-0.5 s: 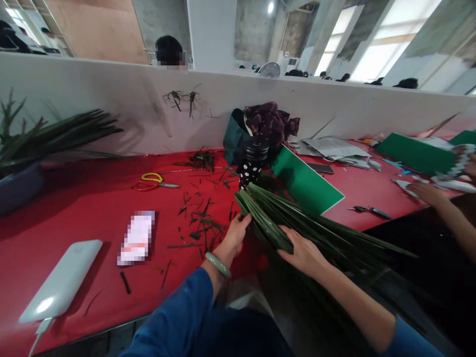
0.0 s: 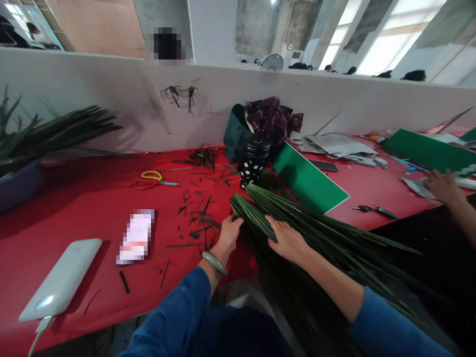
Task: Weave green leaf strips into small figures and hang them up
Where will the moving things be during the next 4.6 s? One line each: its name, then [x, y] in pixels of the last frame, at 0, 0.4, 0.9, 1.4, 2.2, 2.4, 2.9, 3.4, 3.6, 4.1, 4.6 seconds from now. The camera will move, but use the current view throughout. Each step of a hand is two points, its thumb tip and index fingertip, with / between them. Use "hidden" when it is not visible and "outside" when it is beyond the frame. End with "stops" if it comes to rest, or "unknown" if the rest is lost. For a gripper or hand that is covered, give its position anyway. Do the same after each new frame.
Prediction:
large bundle of long green palm leaves: [286, 253] [284, 254] [281, 255] [274, 256] [272, 256] [271, 256] [272, 258] [274, 254] [275, 254] [274, 254] [269, 264]
left hand: [244, 220]/[245, 216] [246, 216]/[242, 217] [239, 212]/[242, 217] [233, 216]/[233, 216] [234, 213]/[234, 213] [234, 214]/[232, 216] [230, 211]/[233, 214] [235, 215]/[235, 213] [233, 215]/[234, 215] [233, 214]/[235, 210] [229, 217]/[230, 214]
right hand: [271, 238]/[266, 215] [258, 238]/[260, 212] [261, 231]/[258, 212] [260, 225]/[255, 210] [260, 218]/[253, 210] [261, 219]/[254, 210] [256, 228]/[252, 210] [264, 214]/[271, 193] [263, 218]/[265, 197] [264, 220]/[263, 212] [286, 200]/[291, 192]

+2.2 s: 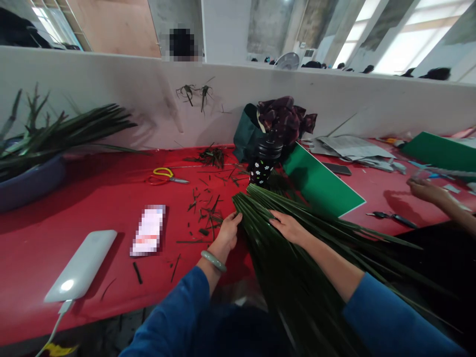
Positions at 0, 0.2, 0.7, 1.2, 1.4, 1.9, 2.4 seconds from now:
right hand: [271, 219]/[264, 211] [271, 220]/[264, 211] [266, 229]/[263, 211] [274, 215]/[281, 195] [272, 219]/[276, 198] [274, 221]/[273, 213] [297, 203]/[303, 194]

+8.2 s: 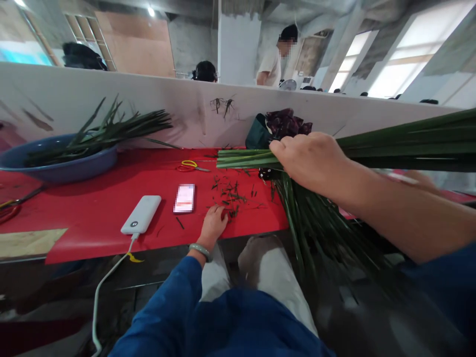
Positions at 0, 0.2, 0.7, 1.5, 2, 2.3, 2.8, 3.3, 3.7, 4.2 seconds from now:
small bunch of green palm leaves: [364, 149] [349, 136] [300, 111] [239, 163] [226, 161] [228, 158] [234, 166] stops
left hand: [226, 215]/[226, 207] [226, 215]/[227, 208] [220, 212]/[224, 208] [231, 216]/[228, 212] [230, 214]/[228, 210] [233, 215]/[231, 209] stops
right hand: [287, 155]/[281, 154] [272, 164]/[268, 166] [244, 203]/[248, 204] [240, 218]/[237, 215] [229, 210]/[226, 207] [229, 209]/[227, 202] [234, 210]/[231, 197] stops

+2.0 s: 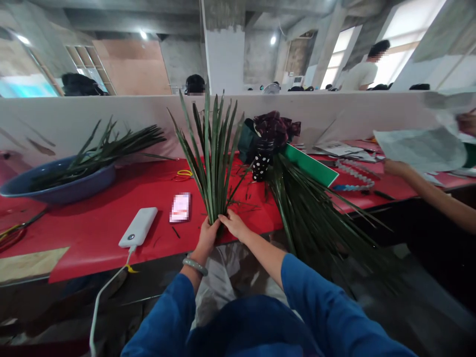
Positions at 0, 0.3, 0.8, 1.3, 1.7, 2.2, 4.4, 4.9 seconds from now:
small bunch of green palm leaves: [213, 169] [217, 165] [223, 173] [226, 172] [226, 171] [226, 171] [233, 173] [236, 172]
left hand: [221, 220]/[220, 215] [225, 220]/[224, 215] [227, 222]/[227, 215] [228, 221]/[227, 215] [228, 220]/[227, 214] [228, 220]/[227, 215] [242, 194]/[243, 199] [244, 194]/[245, 200]
right hand: [220, 216]/[219, 213] [221, 214]/[219, 208] [226, 215]/[223, 203] stops

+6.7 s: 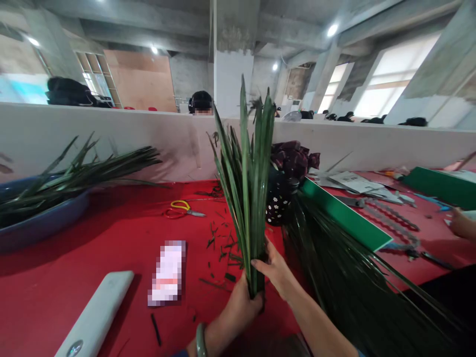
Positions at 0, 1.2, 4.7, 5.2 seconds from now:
large bundle of long green palm leaves: [335, 263] [335, 263] [360, 288] [353, 282]
small bunch of green palm leaves: [249, 198] [259, 174] hidden hidden
left hand: [261, 296]/[261, 276] [253, 267]/[251, 259] unknown
right hand: [254, 260]/[258, 233] [270, 210]/[277, 191] [362, 250]/[364, 227] [324, 240]/[318, 225]

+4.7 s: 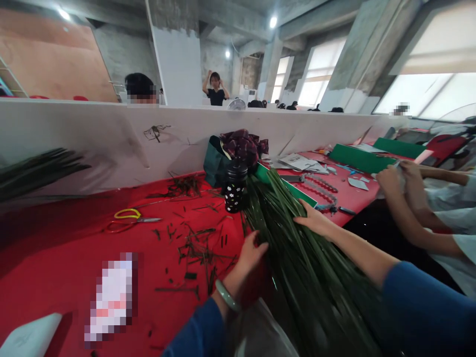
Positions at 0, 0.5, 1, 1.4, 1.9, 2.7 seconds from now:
large bundle of long green palm leaves: [297, 248] [294, 244] [299, 241] [290, 247] [287, 254] [291, 267]
right hand: [296, 218]/[297, 198] [274, 216]/[269, 204] [291, 212]/[287, 196] [286, 258]/[279, 223] [266, 225]/[257, 215] [257, 252]/[249, 228]

